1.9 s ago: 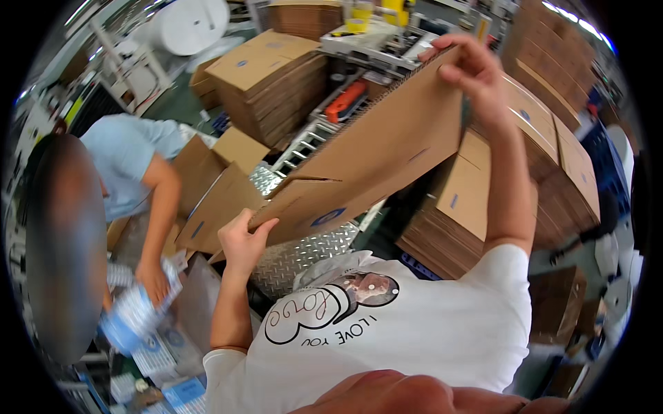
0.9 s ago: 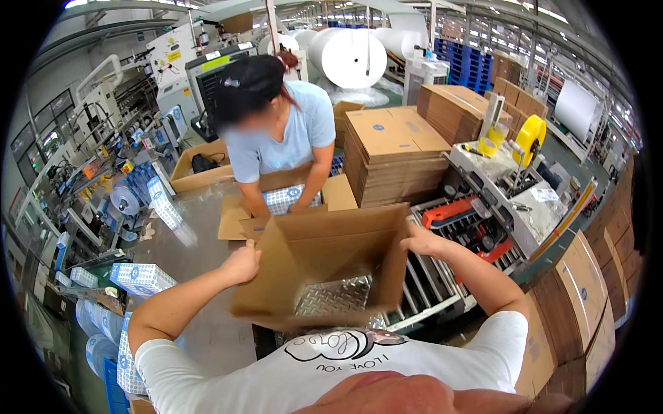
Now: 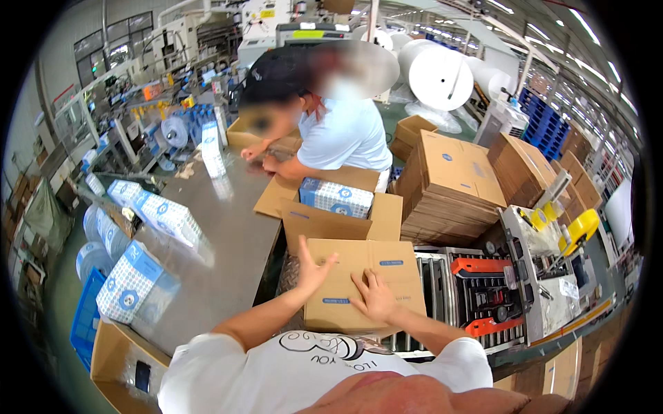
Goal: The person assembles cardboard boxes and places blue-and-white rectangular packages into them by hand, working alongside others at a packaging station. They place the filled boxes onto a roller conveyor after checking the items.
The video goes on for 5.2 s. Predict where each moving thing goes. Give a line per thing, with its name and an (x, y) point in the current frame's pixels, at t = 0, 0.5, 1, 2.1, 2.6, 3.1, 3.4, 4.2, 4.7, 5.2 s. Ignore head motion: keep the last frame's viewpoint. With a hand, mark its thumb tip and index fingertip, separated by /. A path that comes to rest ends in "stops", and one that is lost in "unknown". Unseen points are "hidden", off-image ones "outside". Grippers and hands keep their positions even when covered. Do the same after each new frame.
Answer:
brown cardboard box: (363, 285) (306, 285) (348, 303) (309, 278) (315, 283) (306, 268) (314, 287) (312, 293) (319, 282) (319, 282)
blue-and-white tissue package: (126, 195) (126, 195) (126, 195) (126, 195) (126, 195) (126, 195) (126, 195) (126, 195) (126, 195) (151, 190)
left hand: (336, 258)/(303, 236) (264, 259)/(254, 247) (291, 260)/(294, 255) (268, 293)/(265, 265) (267, 298)/(256, 276) (266, 296)/(256, 275) (261, 302)/(252, 281) (259, 300)/(250, 277) (264, 296)/(254, 274) (268, 298)/(255, 276)
right hand: (354, 296)/(359, 268) (372, 306)/(366, 319) (359, 290)/(354, 288) (369, 320)/(387, 304) (367, 329)/(375, 310) (352, 311)/(366, 295) (352, 328)/(365, 312) (349, 322)/(365, 307) (252, 285)/(263, 286) (193, 242)/(189, 221)

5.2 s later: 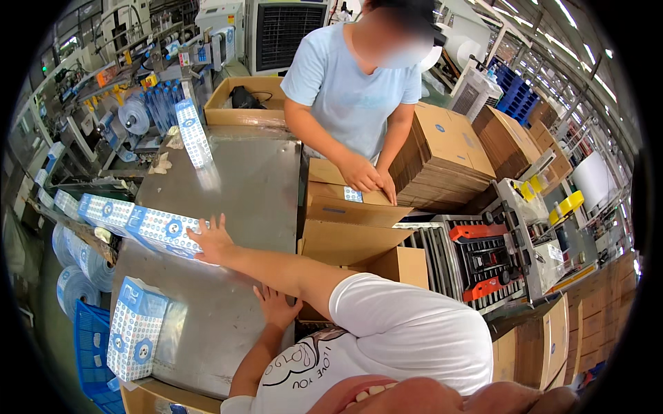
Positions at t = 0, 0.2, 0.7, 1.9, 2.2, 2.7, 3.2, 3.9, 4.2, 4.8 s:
blue-and-white tissue package: (171, 231) (186, 237) (206, 328) (358, 302) (348, 326) hidden hidden hidden hidden hidden
blue-and-white tissue package: (107, 212) (107, 212) (107, 212) (397, 236) (347, 302) (339, 302) stops
blue-and-white tissue package: (68, 204) (68, 204) (68, 204) (68, 204) (68, 204) (164, 244) (174, 313) (226, 321) (192, 295) (363, 308)
blue-and-white tissue package: hidden hidden hidden (94, 216) (94, 216) (94, 216) (113, 240) (213, 256) (264, 205) (428, 233)
left hand: (302, 299)/(283, 278) (295, 300)/(279, 280) (218, 339)/(191, 303) (351, 315)/(358, 291) (329, 329)/(325, 317) (253, 355)/(253, 351) (227, 323)/(204, 283) (265, 321)/(256, 283) (188, 316)/(167, 281) (352, 316)/(364, 293)
right hand: (201, 255)/(190, 229) (216, 261)/(207, 240) (225, 307)/(202, 290) (386, 232)/(378, 167) (336, 309)/(321, 287) (184, 244)/(170, 215) (178, 264)/(169, 252) (216, 259)/(190, 223) (262, 199)/(253, 145) (442, 244)/(439, 194)

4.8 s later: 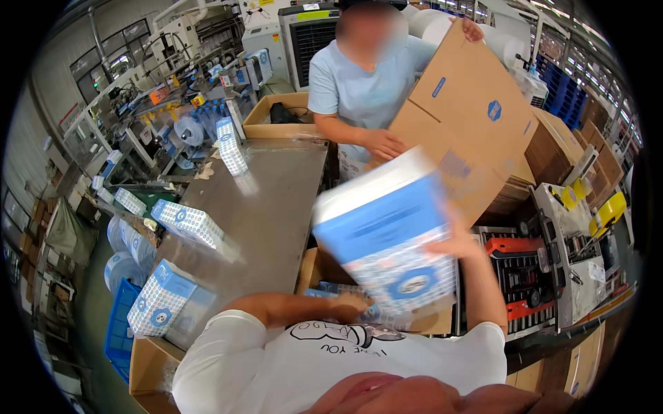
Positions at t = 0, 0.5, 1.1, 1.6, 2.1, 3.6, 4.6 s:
blue-and-white tissue package: (388, 233) (360, 281) stops
blue-and-white tissue package: (189, 223) (189, 223) (189, 223) (189, 223) (189, 223) (189, 223) (198, 303)
blue-and-white tissue package: (131, 202) (131, 202) (131, 202) (131, 202) (131, 202) (131, 202) (175, 230)
left hand: (352, 319)/(370, 298) (338, 318)/(342, 301) (248, 395)/(234, 393) (279, 366)/(273, 363) (190, 381)/(183, 378) (331, 270)/(335, 269) (219, 315)/(207, 282)
right hand: (424, 250)/(426, 196) (350, 290)/(336, 272) (342, 317)/(343, 302) (328, 313)/(329, 308) (309, 299)/(305, 289) (364, 262)/(366, 260) (224, 234)/(213, 211)

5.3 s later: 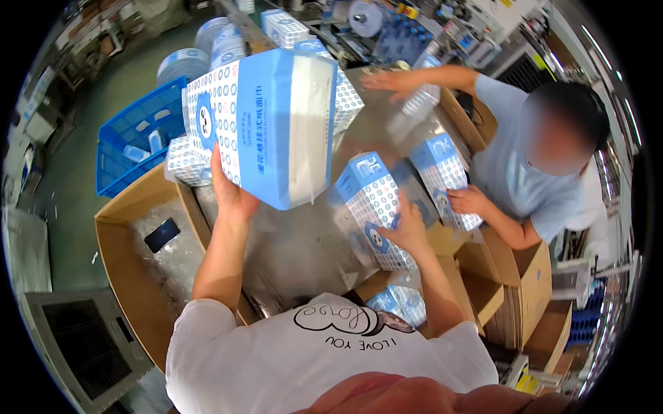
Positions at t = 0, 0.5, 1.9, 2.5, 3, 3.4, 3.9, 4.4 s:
brown cardboard box: (404, 290) (404, 290) (442, 343) (437, 347) (445, 352) (466, 379) (468, 384) (463, 392)
blue-and-white tissue package: (259, 124) (460, 318) (423, 343) hidden hidden hidden hidden hidden
blue-and-white tissue package: (375, 212) (518, 296) (463, 351) (463, 351) hidden hidden hidden hidden
left hand: (218, 146)/(245, 128) (421, 313)/(458, 284) (427, 338)/(434, 324) (436, 316)/(442, 297) (436, 330)/(442, 311) (464, 360)/(472, 344) (471, 372)/(474, 355) (391, 341)/(398, 327)
right hand: (378, 224)/(394, 184) (518, 308)/(555, 288) (418, 362)/(431, 351) (444, 357)/(465, 352) (461, 353)/(470, 348) (471, 371)/(480, 370) outside outside

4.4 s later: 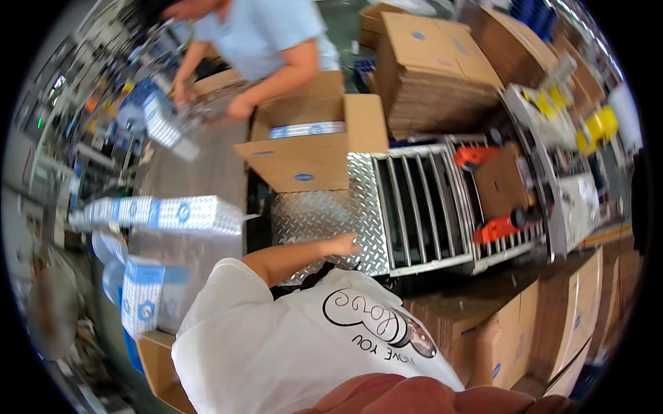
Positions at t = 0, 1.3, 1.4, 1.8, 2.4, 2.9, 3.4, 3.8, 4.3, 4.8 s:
brown cardboard box: (508, 342) (285, 245) (273, 243) (254, 234) (260, 228) (281, 229) (280, 248) (321, 225) (244, 260) (244, 260)
blue-and-white tissue package: (197, 213) (197, 213) (197, 213) (197, 213) (197, 213) (197, 213) (197, 213) (197, 213) (202, 278) (188, 285)
left hand: (362, 251)/(357, 234) (266, 218)/(267, 212) (253, 212)/(249, 207) (285, 243)/(281, 230) (284, 206)/(243, 190) (240, 220)/(233, 211) (292, 220)/(264, 197) (298, 247)/(295, 247) (200, 285)/(210, 272) (196, 298)/(181, 268)
right hand: (482, 326)/(496, 309) (415, 169)/(437, 149) (424, 180)/(430, 149) (342, 268)/(333, 236) (335, 218)/(327, 189) (398, 200)/(393, 211) (334, 231)/(328, 214) (396, 213)/(407, 196) (355, 238)/(362, 218) (175, 239)/(172, 231)

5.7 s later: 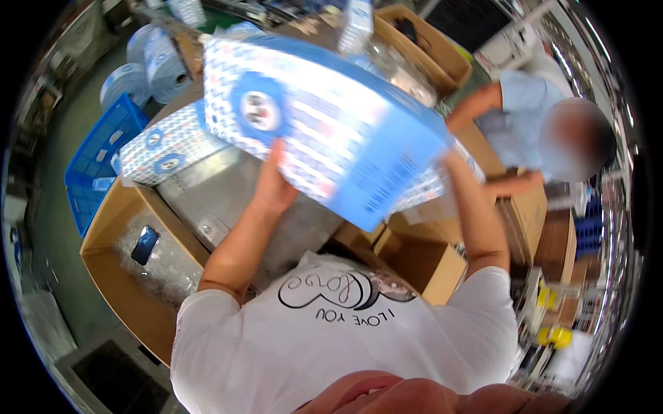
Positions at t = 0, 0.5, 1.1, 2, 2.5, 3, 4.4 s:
blue-and-white tissue package: (321, 124) (380, 268) (360, 257) hidden hidden hidden hidden
blue-and-white tissue package: (435, 181) (421, 239) (372, 238) (372, 238) (372, 238) hidden hidden
blue-and-white tissue package: (238, 31) (238, 31) (294, 88) (222, 96) (441, 175) (405, 265) hidden
blue-and-white tissue package: hidden (241, 21) (241, 21) (336, 166) (471, 136) (399, 231) (398, 238)
left hand: (274, 144)/(297, 130) (354, 273)/(373, 257) (303, 193)/(302, 171) (211, 173)/(199, 137) (363, 205)/(373, 177) (359, 278)/(377, 261) (196, 289)/(175, 283)
right hand: (391, 140)/(394, 90) (404, 253)/(410, 221) (299, 109)/(312, 74) (339, 153)/(345, 108) (454, 163)/(473, 118) (397, 239)/(388, 221) (218, 250)/(224, 239)

